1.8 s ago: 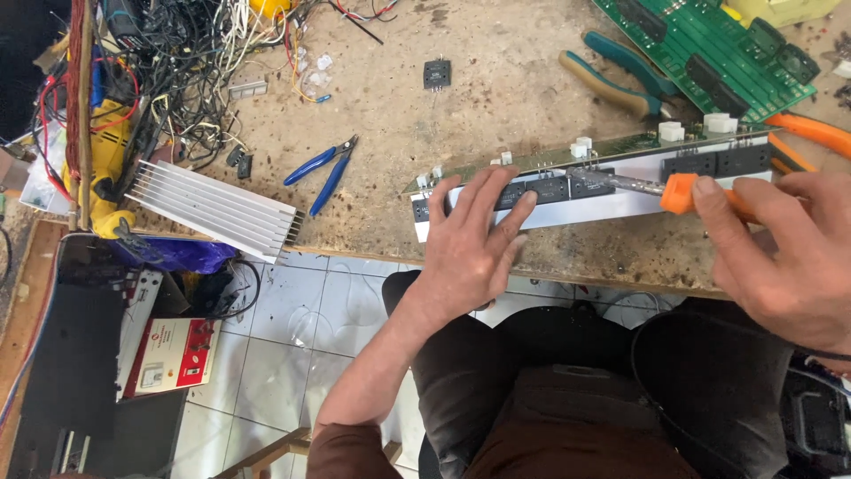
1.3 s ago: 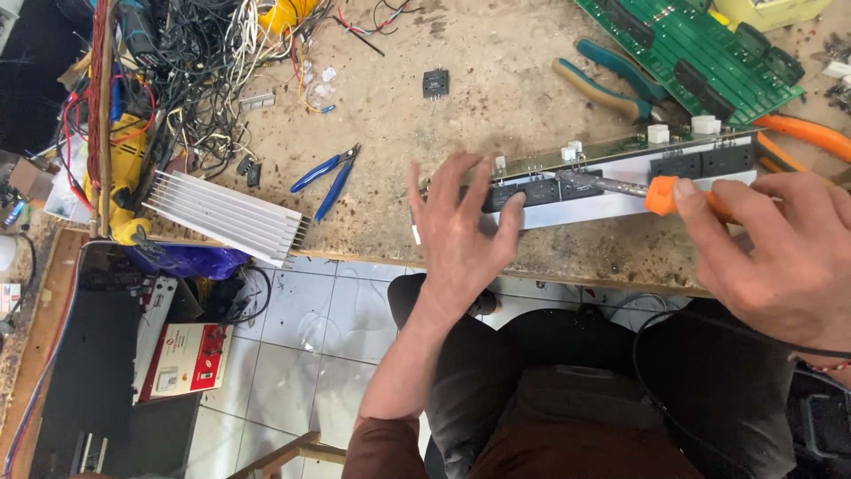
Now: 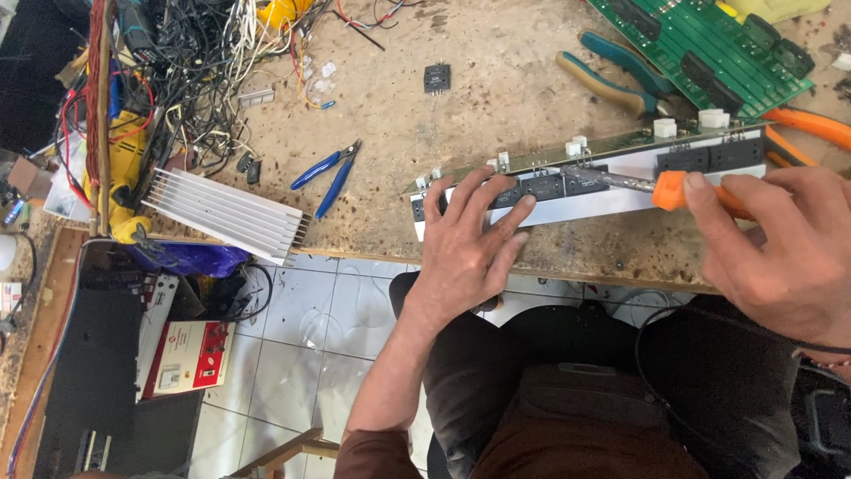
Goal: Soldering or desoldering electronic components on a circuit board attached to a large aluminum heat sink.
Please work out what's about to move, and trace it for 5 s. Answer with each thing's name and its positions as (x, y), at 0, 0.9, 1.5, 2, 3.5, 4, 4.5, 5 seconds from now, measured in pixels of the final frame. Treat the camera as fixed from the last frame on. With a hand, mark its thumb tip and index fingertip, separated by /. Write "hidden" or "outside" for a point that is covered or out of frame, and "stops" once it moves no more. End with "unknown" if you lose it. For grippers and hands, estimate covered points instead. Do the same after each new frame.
orange-handled soldering iron: (669, 190) (673, 193) (587, 149) (577, 148) (663, 209) (665, 203) stops
long circuit board with aluminum heat sink: (589, 180) (585, 179) (577, 185) (570, 187) (580, 188) (582, 186) stops
left hand: (525, 233)/(534, 201) (491, 226)/(530, 194) (492, 216)/(526, 196) (493, 212)/(520, 197) (486, 221)/(525, 206) (479, 226)/(526, 202) (527, 231)/(530, 203) (534, 217)/(523, 192)
right hand: (733, 215)/(692, 179) (711, 208)/(701, 178) (539, 182)/(617, 151) (538, 184)/(606, 149) (714, 220)/(680, 188) (728, 215)/(681, 191) (719, 204)/(677, 183) (729, 207)/(683, 182)

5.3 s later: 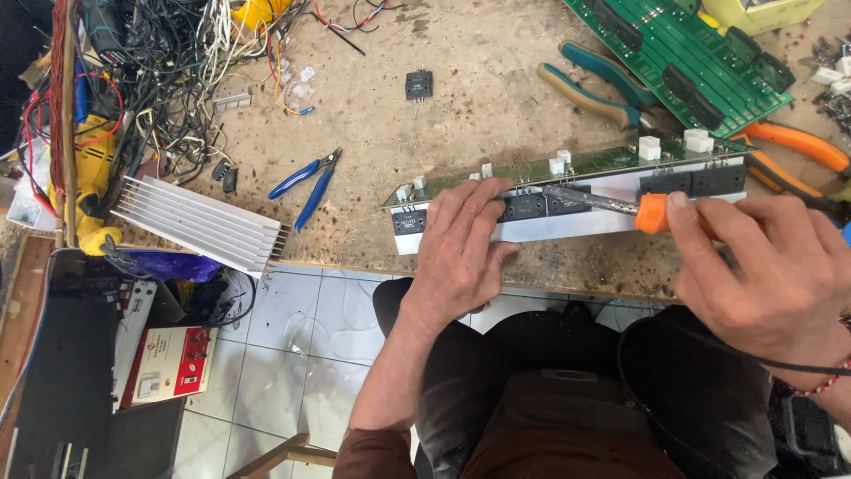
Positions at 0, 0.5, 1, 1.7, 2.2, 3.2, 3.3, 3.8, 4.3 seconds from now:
orange-handled soldering iron: (650, 213) (651, 215) (699, 207) (707, 224) (704, 224) (704, 220) stops
left hand: (517, 239)/(501, 207) (513, 244)/(497, 221) (513, 240)/(497, 218) (498, 243)/(532, 170) (489, 246)/(539, 178) (561, 239)/(547, 179) (559, 236)/(545, 179) stops
right hand: (707, 220)/(668, 197) (702, 227)/(668, 198) (730, 210)/(732, 194) (759, 240)/(734, 217) (761, 231)/(729, 210) (765, 239)/(732, 205) (769, 235)/(733, 201) (749, 244)/(734, 209) (768, 239)/(733, 205)

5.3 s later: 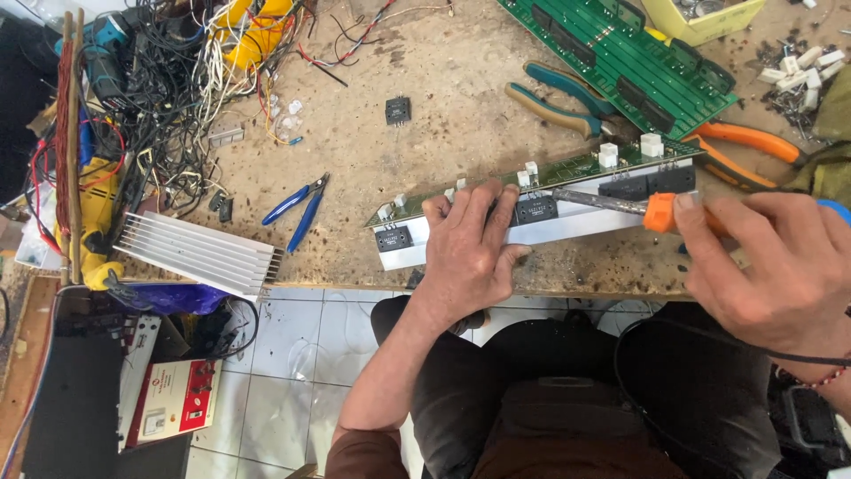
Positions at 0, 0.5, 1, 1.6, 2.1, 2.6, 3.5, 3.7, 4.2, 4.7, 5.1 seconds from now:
orange-handled soldering iron: (660, 213) (645, 179) (582, 177) (633, 178) (654, 214) (654, 211) (654, 207) (655, 207) (698, 172) (582, 175) (555, 170)
right hand: (701, 216)/(679, 203) (610, 207)/(624, 200) (551, 202)/(611, 194) (628, 207)/(635, 200) (699, 226)/(664, 191) (706, 230)/(666, 184) (704, 216)/(670, 178) (708, 219)/(672, 180) (707, 200)/(723, 147) (545, 206)/(608, 209) (541, 199)/(592, 194)

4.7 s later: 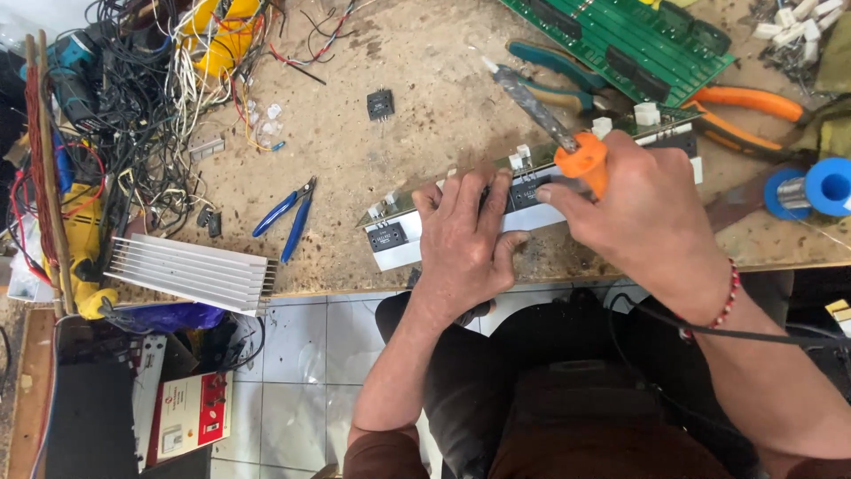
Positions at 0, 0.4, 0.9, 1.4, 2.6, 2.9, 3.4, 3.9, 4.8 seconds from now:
orange-handled soldering iron: (581, 154) (551, 152) (542, 147) (587, 151) (578, 163) (539, 166) (538, 161) (503, 170) (506, 170)
long circuit board with aluminum heat sink: (529, 193) (527, 189) (533, 193) (530, 193) (530, 198) (519, 200) (511, 195) (506, 196) (502, 196)
left hand: (524, 223)/(504, 174) (515, 219)/(499, 167) (535, 228)/(510, 172) (518, 230)/(502, 175) (445, 250)/(409, 209) (439, 255)/(399, 208) (438, 242)/(439, 227) (416, 240)/(435, 225) (398, 241)/(429, 224)
right hand: (545, 191)/(611, 188) (540, 184)/(593, 173) (545, 184)/(580, 166) (552, 187)/(588, 197) (543, 189)/(590, 191) (507, 194)/(570, 190) (508, 187)/(561, 195) (472, 205)/(525, 187) (473, 207)/(522, 215)

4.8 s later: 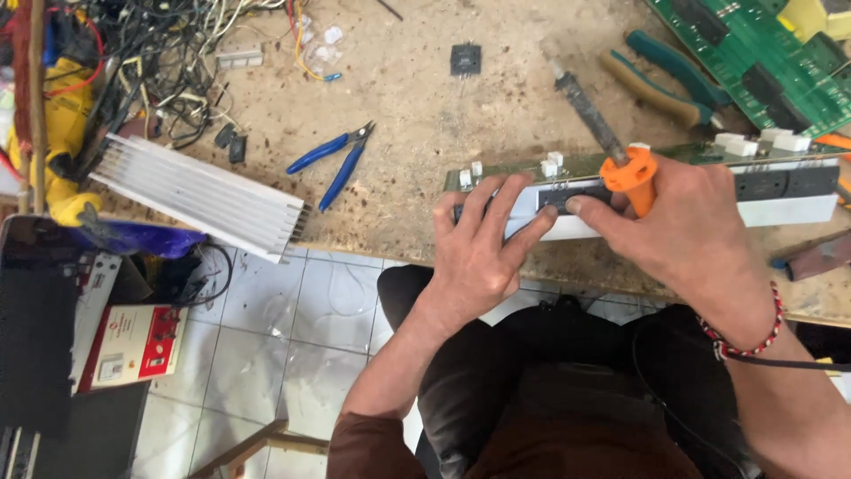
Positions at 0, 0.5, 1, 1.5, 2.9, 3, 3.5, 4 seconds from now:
orange-handled soldering iron: (628, 169) (630, 166) (638, 171) (642, 174) (614, 179) (614, 180) (613, 175) (655, 186)
long circuit board with aluminum heat sink: (633, 197) (614, 200) (612, 202) (607, 198) (642, 197) (646, 196) (655, 201) (667, 201)
left hand: (504, 220)/(549, 210) (476, 268)/(415, 207) (452, 232)/(418, 187) (470, 224)/(460, 158) (474, 223)/(467, 161) (476, 219)/(466, 157) (556, 213)/(506, 167) (556, 212)/(505, 164)
right hand: (575, 200)/(629, 222) (578, 202)/(642, 232) (580, 205)/(627, 215) (583, 205)/(631, 210) (580, 209)/(628, 226) (580, 208)/(624, 222) (583, 213)/(611, 205) (618, 209)/(653, 214)

